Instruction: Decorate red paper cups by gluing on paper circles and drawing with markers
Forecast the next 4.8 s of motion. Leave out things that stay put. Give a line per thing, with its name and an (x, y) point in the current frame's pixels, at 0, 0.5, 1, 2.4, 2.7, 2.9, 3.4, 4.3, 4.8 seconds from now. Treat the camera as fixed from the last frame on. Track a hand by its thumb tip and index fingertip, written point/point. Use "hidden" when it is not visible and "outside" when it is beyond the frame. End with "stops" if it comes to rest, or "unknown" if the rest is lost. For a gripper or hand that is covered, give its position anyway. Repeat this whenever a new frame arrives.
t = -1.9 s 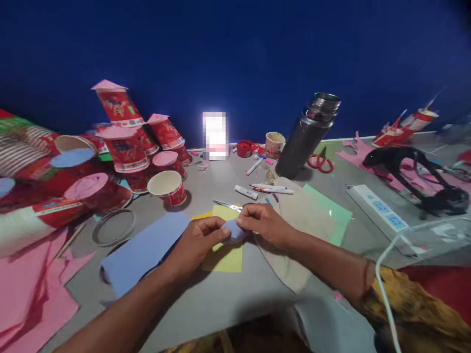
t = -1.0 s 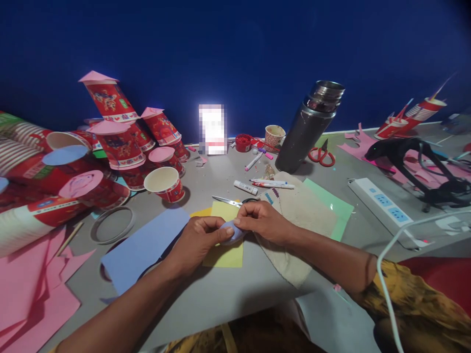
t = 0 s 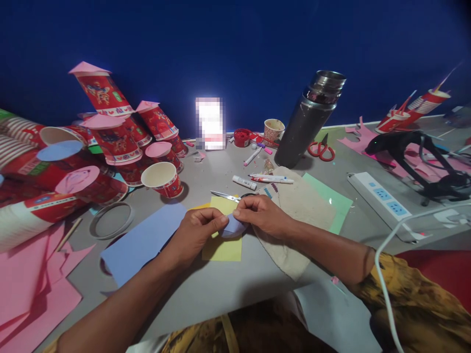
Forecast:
light blue paper circle: (233, 226) (228, 215) (228, 212) (221, 211) (222, 210) (216, 198) (203, 196) (197, 193) (195, 187)
white glue stick: (244, 182) (244, 182) (244, 182) (244, 182) (244, 182) (244, 182) (244, 182) (242, 183) (228, 197)
left hand: (234, 218)/(224, 231) (224, 207)/(226, 215) (211, 201)/(219, 211) unknown
right hand: (227, 214)/(239, 220) (229, 220)/(240, 218) (235, 213)/(242, 213) (236, 196)/(242, 205) (239, 208)/(243, 212) (240, 206)/(242, 212) (269, 173)/(269, 179) (243, 188)/(249, 186) (227, 202)/(233, 201)

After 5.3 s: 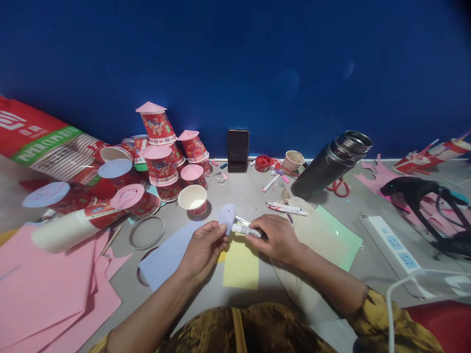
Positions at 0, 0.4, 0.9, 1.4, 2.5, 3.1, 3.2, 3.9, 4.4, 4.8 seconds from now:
light blue paper circle: (227, 218) (228, 220) (228, 218) (228, 219) (231, 222) (228, 221) (228, 221) (229, 221) (242, 234) (242, 235)
white glue stick: (247, 230) (246, 233) (246, 233) (245, 234) (243, 238) (244, 237) (245, 235) (256, 215) (251, 214) (251, 214)
left hand: (230, 226)/(220, 232) (230, 226)/(220, 233) (231, 227)/(221, 234) (231, 225)/(222, 235) (233, 226)/(223, 236) (233, 227)/(223, 236) (233, 227)/(223, 237) (229, 223)/(222, 231) (241, 234)/(234, 241) (244, 240)/(240, 241)
right hand: (246, 235)/(249, 231) (245, 236)/(249, 234) (245, 237)/(249, 234) (245, 238)/(249, 236) (245, 243)/(247, 240) (246, 244)/(247, 240) (247, 243)/(247, 239) (256, 217)/(260, 218) (251, 234)/(246, 219) (250, 235)/(246, 224)

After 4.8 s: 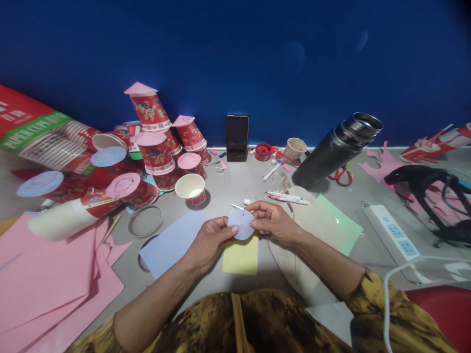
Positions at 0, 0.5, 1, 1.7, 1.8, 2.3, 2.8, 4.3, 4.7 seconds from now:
light blue paper circle: (241, 224) (241, 224) (241, 223) (241, 228) (240, 227) (236, 217) (240, 215) (223, 218) (227, 219)
white glue stick: (249, 202) (249, 202) (249, 202) (249, 202) (249, 202) (249, 202) (249, 202) (247, 213) (244, 217)
left hand: (242, 228)/(239, 229) (235, 220)/(244, 224) (238, 224)/(238, 229) (242, 226)/(241, 231) (235, 220)/(237, 228) (237, 224)/(229, 229) (221, 206)/(232, 221) (213, 205)/(226, 203) unknown
right hand: (248, 224)/(245, 213) (248, 226)/(245, 212) (250, 223)/(246, 213) (248, 226)/(244, 214) (249, 224)/(245, 213) (254, 211)/(252, 207) (250, 221)/(255, 225) (246, 216)/(249, 212) (241, 221)/(241, 219)

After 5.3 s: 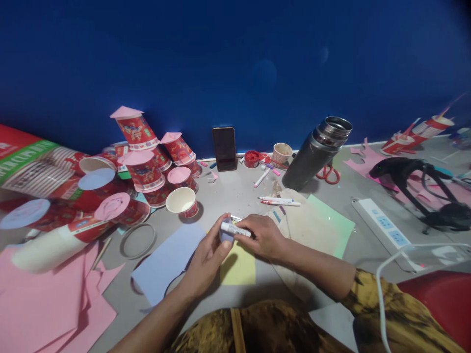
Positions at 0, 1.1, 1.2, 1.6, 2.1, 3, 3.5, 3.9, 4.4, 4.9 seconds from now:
light blue paper circle: (227, 232) (230, 228) (229, 228) (232, 230) (227, 230) (223, 231) (221, 230) (228, 234) (224, 235) (217, 233)
white glue stick: (236, 229) (239, 229) (241, 229) (245, 224) (244, 231) (241, 228) (241, 226) (237, 232) (239, 229) (242, 227)
left hand: (230, 239)/(231, 213) (230, 241)/(231, 215) (233, 241)/(231, 214) (239, 246)/(224, 210) (233, 237)/(227, 213) (227, 229)/(230, 219) (225, 227)/(229, 224) (234, 243)/(238, 228) (233, 240)/(236, 225) (221, 228)/(221, 237)
right hand: (232, 235)/(233, 230) (235, 233)/(236, 231) (236, 232)/(238, 230) (239, 231)/(239, 229) (237, 235)/(237, 231) (238, 232)/(239, 230) (240, 229)/(239, 229) (235, 235)/(237, 232) (236, 233)/(236, 228) (240, 231)/(240, 231)

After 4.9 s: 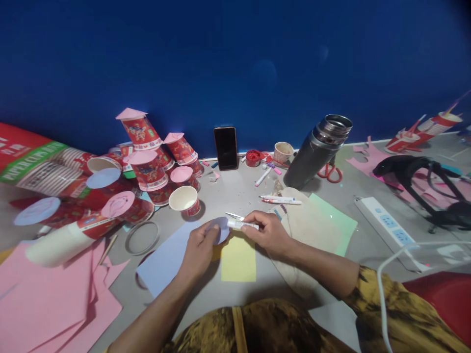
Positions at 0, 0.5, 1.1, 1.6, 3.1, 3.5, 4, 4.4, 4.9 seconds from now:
light blue paper circle: (219, 230) (229, 235) (228, 236) (227, 235) (223, 234) (228, 238) (232, 237) (226, 239) (217, 227)
white glue stick: (243, 225) (239, 229) (241, 222) (239, 231) (244, 224) (239, 233) (241, 229) (245, 222) (248, 210)
left hand: (222, 225)/(223, 235) (233, 234)/(238, 222) (229, 230)/(236, 226) (235, 245)/(237, 224) (222, 231)/(228, 228) (230, 237)/(234, 238) (234, 240)/(237, 238) (228, 237)/(235, 236) (223, 224)/(225, 217)
right hand: (241, 228)/(241, 229) (236, 233)/(238, 228) (241, 221)/(243, 226) (234, 234)/(234, 228) (241, 227)/(241, 226) (235, 236)/(237, 230) (235, 231)/(239, 229) (247, 209)/(253, 228) (249, 214)/(247, 210)

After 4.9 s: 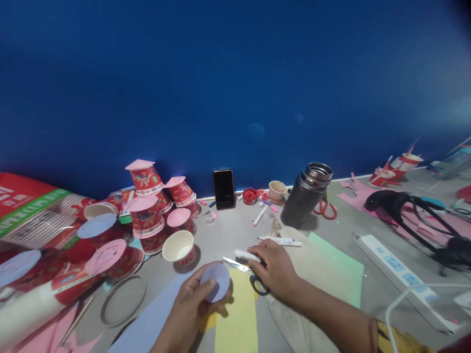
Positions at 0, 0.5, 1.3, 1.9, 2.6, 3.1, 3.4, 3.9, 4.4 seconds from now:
light blue paper circle: (215, 281) (221, 278) (247, 251) (247, 254) (248, 270) (244, 274) (241, 268) (220, 245) (219, 232)
red paper cup: (180, 250) (180, 250) (180, 250) (188, 254) (227, 271) (229, 276) (229, 279) (215, 259) (210, 248)
left hand: (222, 277)/(223, 267) (214, 269)/(221, 261) (221, 311)/(222, 301) (173, 257)/(171, 262) (219, 269)/(215, 284) (224, 274)/(220, 286) (225, 277)/(219, 278) (215, 274)/(217, 250) (194, 258)/(194, 240)
right hand: (250, 260)/(247, 256) (247, 283)/(235, 275) (254, 258)/(260, 260) (260, 258)/(263, 259) (263, 267)/(262, 268) (258, 272)/(260, 272) (255, 272)/(258, 272) (230, 253)/(239, 253) (223, 234)/(230, 235)

